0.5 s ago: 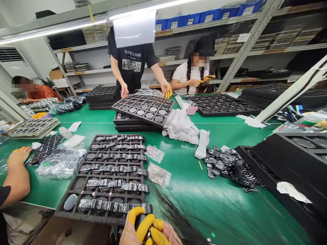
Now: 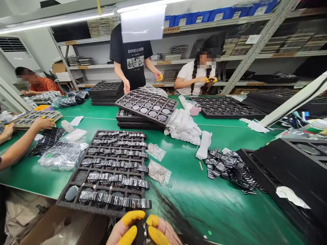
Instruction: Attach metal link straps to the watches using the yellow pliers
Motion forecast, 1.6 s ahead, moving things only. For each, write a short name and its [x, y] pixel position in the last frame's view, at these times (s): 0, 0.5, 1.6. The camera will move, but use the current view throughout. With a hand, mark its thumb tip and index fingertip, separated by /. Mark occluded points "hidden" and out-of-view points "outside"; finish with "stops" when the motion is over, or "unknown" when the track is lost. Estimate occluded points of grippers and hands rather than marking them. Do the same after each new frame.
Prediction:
black round watch: [142, 233] [101, 224] [100, 221]

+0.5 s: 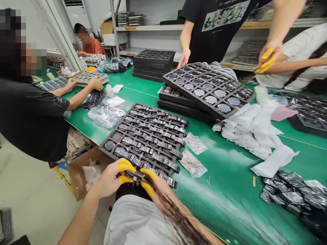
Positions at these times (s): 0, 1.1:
left hand: [134, 178]/[136, 172] [125, 167]/[130, 155]

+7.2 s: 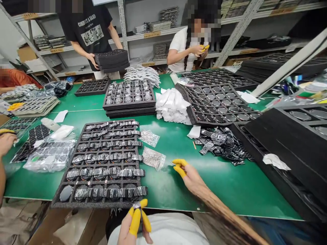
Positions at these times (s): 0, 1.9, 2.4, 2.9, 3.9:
black round watch: [66, 193] [66, 193] [66, 193] [69, 192] [123, 216]
black metal link strap: hidden [141, 214] [148, 222] [155, 230] [127, 211]
right hand: [174, 168]/[172, 169] [145, 223]/[142, 209] unknown

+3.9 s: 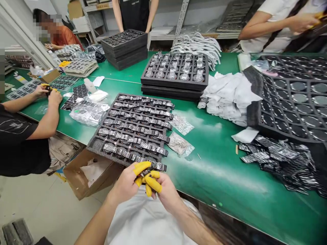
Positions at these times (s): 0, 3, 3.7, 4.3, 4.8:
black round watch: [143, 174] hidden [156, 179] [162, 199] [154, 179]
black metal link strap: [147, 172] hidden [167, 170] [163, 186] [158, 181]
right hand: [145, 177]/[145, 184] [188, 167]/[184, 164] [175, 173]/[171, 170] [181, 186]/[172, 180] [159, 183]/[156, 191]

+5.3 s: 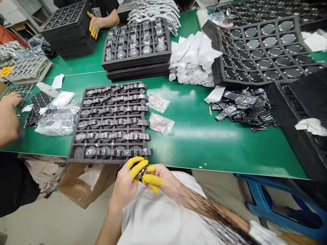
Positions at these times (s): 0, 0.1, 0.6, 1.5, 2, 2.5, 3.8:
black round watch: [141, 173] [141, 173] [138, 170] [137, 174] [116, 183] [76, 156] hidden
black metal link strap: [145, 172] [146, 172] [144, 172] [141, 177] [129, 176] [79, 154] hidden
left hand: [135, 172]/[146, 162] [135, 172]/[147, 163] [140, 178]/[147, 162] [141, 181]/[147, 168] [110, 181]/[111, 169] [67, 166]/[79, 154] [191, 105]/[184, 93]
right hand: [142, 177]/[146, 185] [143, 177]/[146, 185] [144, 171]/[145, 179] [142, 174]/[142, 182] [132, 184]/[132, 180] [92, 158]/[85, 163] [302, 27]/[312, 17]

